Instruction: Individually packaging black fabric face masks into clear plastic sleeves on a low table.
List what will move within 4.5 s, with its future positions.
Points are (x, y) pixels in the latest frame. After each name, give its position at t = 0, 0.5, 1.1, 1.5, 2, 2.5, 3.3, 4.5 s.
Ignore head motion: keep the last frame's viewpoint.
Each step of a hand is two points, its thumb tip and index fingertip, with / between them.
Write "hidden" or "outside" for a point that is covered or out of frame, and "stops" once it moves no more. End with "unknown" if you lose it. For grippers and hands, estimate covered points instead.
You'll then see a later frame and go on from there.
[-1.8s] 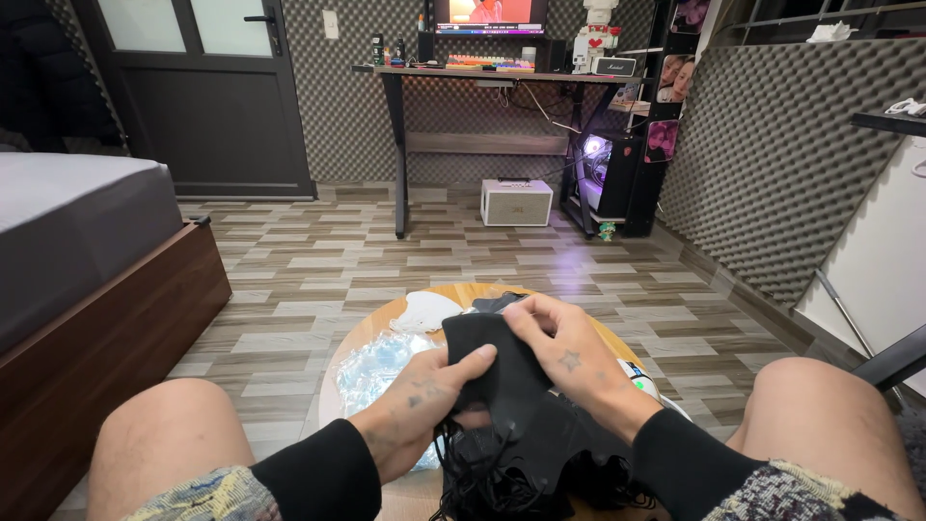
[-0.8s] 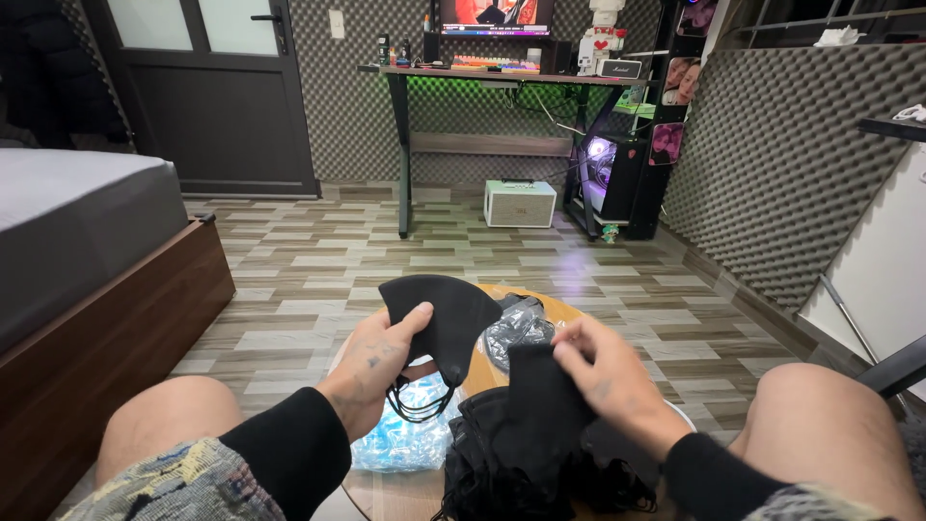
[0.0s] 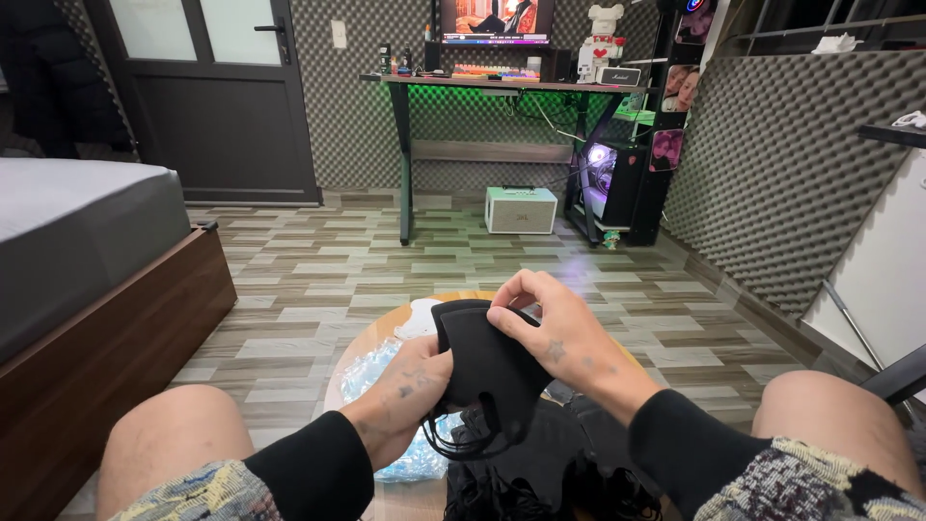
stack of black face masks: (480, 347) (491, 347) (500, 355) (502, 351) (482, 334) (485, 333) (456, 336) (491, 363)
black fabric face mask: hidden hidden hidden hidden (522, 432) (522, 432) (582, 389) (501, 367)
left hand: (478, 341)/(496, 364) (466, 320)/(495, 341) (444, 297)/(472, 306) (469, 305)/(501, 326) (459, 325)/(480, 334) (461, 325)/(479, 336) (437, 329)/(453, 335) (464, 323)/(499, 351)
right hand: (497, 319)/(500, 313) (510, 305)/(505, 301) (523, 315)/(500, 331) (526, 309)/(507, 325) (545, 376)/(546, 382) (544, 439)/(548, 415) (589, 343)/(582, 364) (515, 326)/(514, 321)

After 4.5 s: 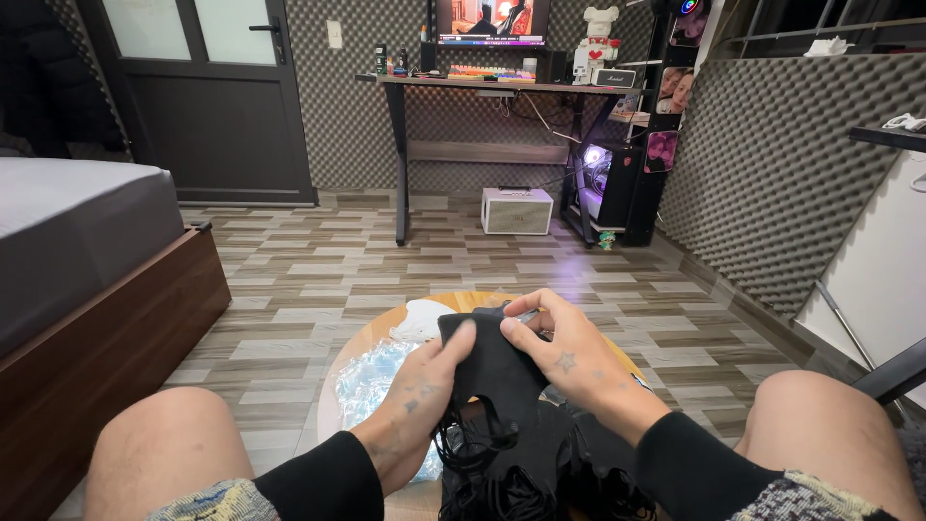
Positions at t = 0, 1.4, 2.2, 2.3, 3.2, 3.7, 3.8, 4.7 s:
stack of black face masks: (486, 362) (493, 357) (487, 345) (486, 345) (441, 331) (472, 343) (476, 343) (462, 353)
black fabric face mask: hidden hidden (517, 432) (517, 432) (505, 371) (480, 348) hidden hidden
left hand: (460, 322)/(495, 350) (473, 352)/(488, 364) (463, 339)/(480, 361) (461, 339)/(477, 360) (443, 343)/(459, 358) (441, 307)/(482, 341) (423, 291)/(476, 331) (412, 289)/(434, 294)
right hand: (510, 324)/(510, 320) (544, 307)/(515, 342) (535, 435)/(543, 393) (538, 431)/(545, 392) (532, 328)/(528, 345) (506, 316)/(507, 327) (506, 315)/(508, 327) (482, 315)/(481, 342)

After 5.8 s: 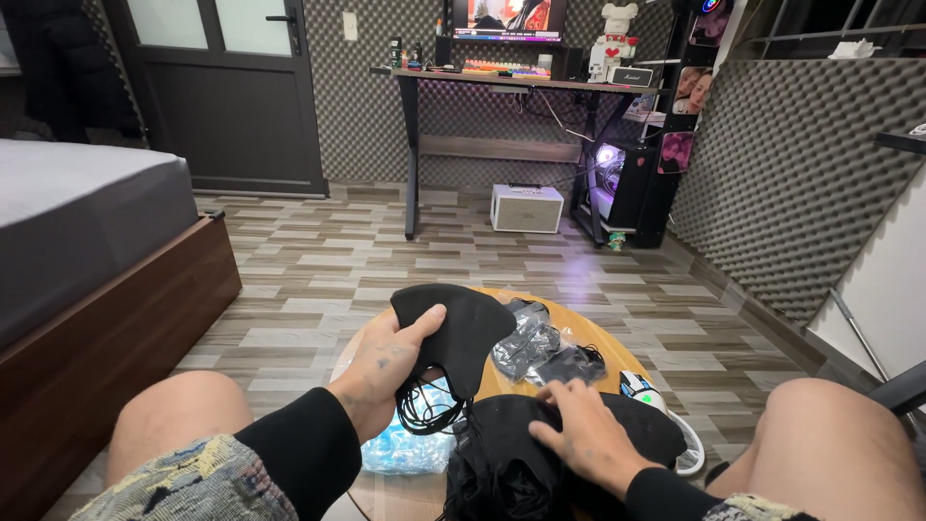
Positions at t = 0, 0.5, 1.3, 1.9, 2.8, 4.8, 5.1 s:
stack of black face masks: (460, 327) (456, 324) (452, 322) (480, 338) (491, 314) (486, 319) (461, 300)
black fabric face mask: (514, 428) (514, 428) (531, 328) (487, 336) hidden hidden hidden
left hand: (435, 314)/(449, 319) (431, 310)/(443, 318) (457, 319)/(465, 331) (423, 272)/(501, 320) (467, 291)/(474, 313) (457, 301)/(473, 313) (440, 289)/(456, 296)
right hand: (538, 430)/(543, 398) (548, 423)/(556, 397) (572, 301)/(566, 305) (520, 305)/(521, 306) unknown

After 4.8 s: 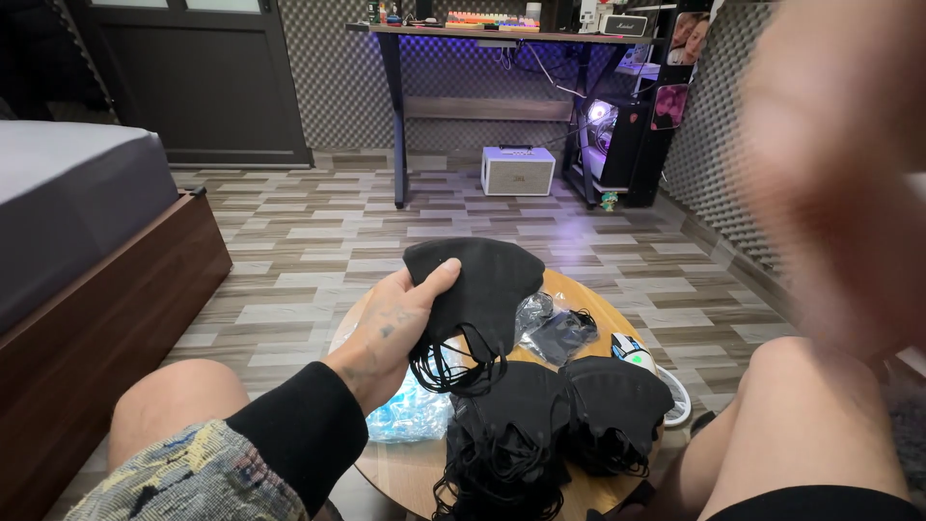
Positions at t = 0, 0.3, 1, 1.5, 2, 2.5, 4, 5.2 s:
stack of black face masks: (479, 285) (452, 267) (460, 316) (456, 315) (447, 318) (478, 337) (498, 323) (469, 305)
black fabric face mask: (515, 395) (515, 395) (515, 395) (519, 379) (554, 353) (489, 344) hidden hidden
left hand: (448, 268)/(465, 280) (430, 256)/(448, 263) (448, 295)/(451, 307) (445, 293)/(447, 303) (438, 294)/(436, 305) (472, 306)/(477, 331) (486, 301)/(483, 321) (447, 294)/(455, 305)
right hand: (865, 133)/(788, 125) (604, 198)/(578, 220) (531, 390)/(537, 360) (542, 358)/(545, 356) (575, 320)/(562, 318) (505, 310)/(515, 306) (523, 280)/(509, 300) (548, 363)/(551, 355)

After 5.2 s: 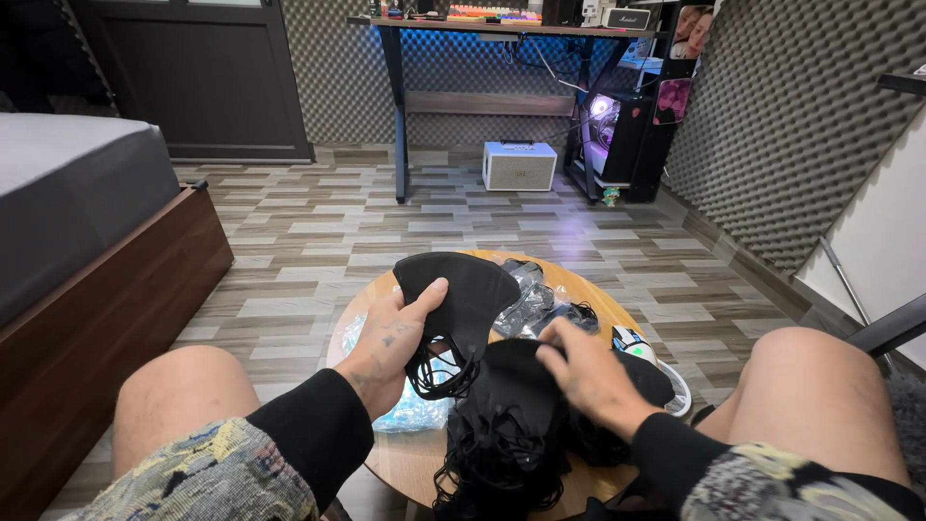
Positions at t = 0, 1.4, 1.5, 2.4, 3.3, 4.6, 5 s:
stack of black face masks: (462, 295) (485, 312) (489, 313) (496, 318) (474, 298) (464, 298) (453, 300)
black fabric face mask: (518, 375) (494, 312) hidden hidden hidden hidden hidden
black fabric face mask: hidden hidden hidden hidden (508, 389) (566, 338) (504, 315)
left hand: (440, 284)/(448, 295) (467, 262)/(480, 306) (470, 282)/(478, 310) (448, 246)/(466, 259) (452, 296)/(462, 306) (454, 288)/(449, 304) (470, 300)/(464, 316)
right hand: (543, 353)/(545, 346) (512, 281)/(519, 274) (508, 273)/(511, 276) (520, 281)/(506, 301) (533, 394)/(538, 366) (598, 319)/(603, 315) (555, 289)/(558, 300)

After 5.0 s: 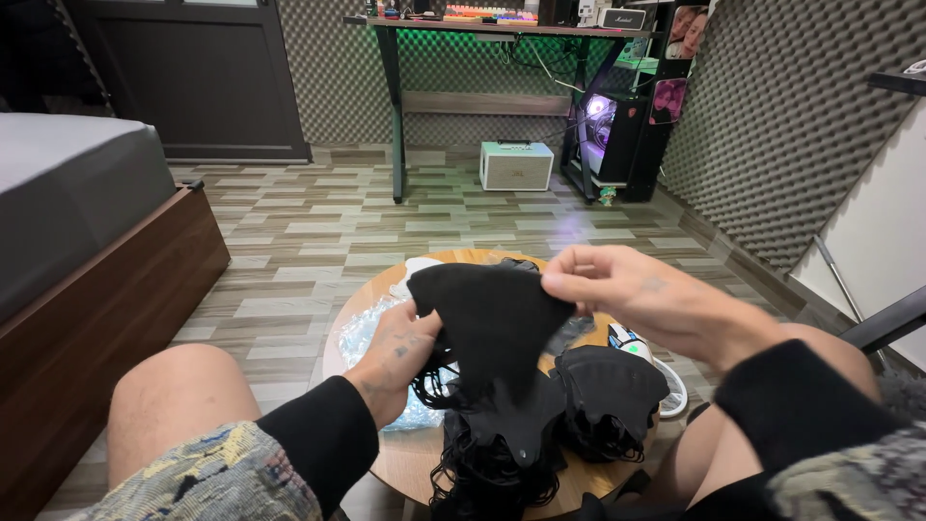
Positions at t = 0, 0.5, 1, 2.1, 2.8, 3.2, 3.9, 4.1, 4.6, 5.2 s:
stack of black face masks: (449, 297) (481, 307) (492, 315) (495, 321) (456, 305) (451, 305) (454, 306) (448, 304) (452, 309) (488, 326)
black fabric face mask: (512, 410) (512, 410) (512, 410) (512, 410) (512, 410) (512, 410) (511, 390) (532, 352) (506, 335) (495, 331)
left hand: (465, 297)/(459, 313) (480, 301)/(477, 313) (479, 286)/(475, 302) (452, 255)/(464, 263) (447, 299)/(444, 313) (436, 305)/(445, 315) (440, 302)/(442, 314) (442, 292)/(434, 308) (477, 310)/(472, 331) (467, 256)/(477, 309)
right hand: (550, 286)/(553, 297) (526, 285)/(533, 286) (520, 277)/(522, 277) (518, 289)/(506, 308) (538, 345)/(539, 349) (529, 407)/(539, 372) (546, 371)/(551, 361) (568, 331)/(569, 324) (528, 293)/(529, 303) (518, 289)/(527, 297)

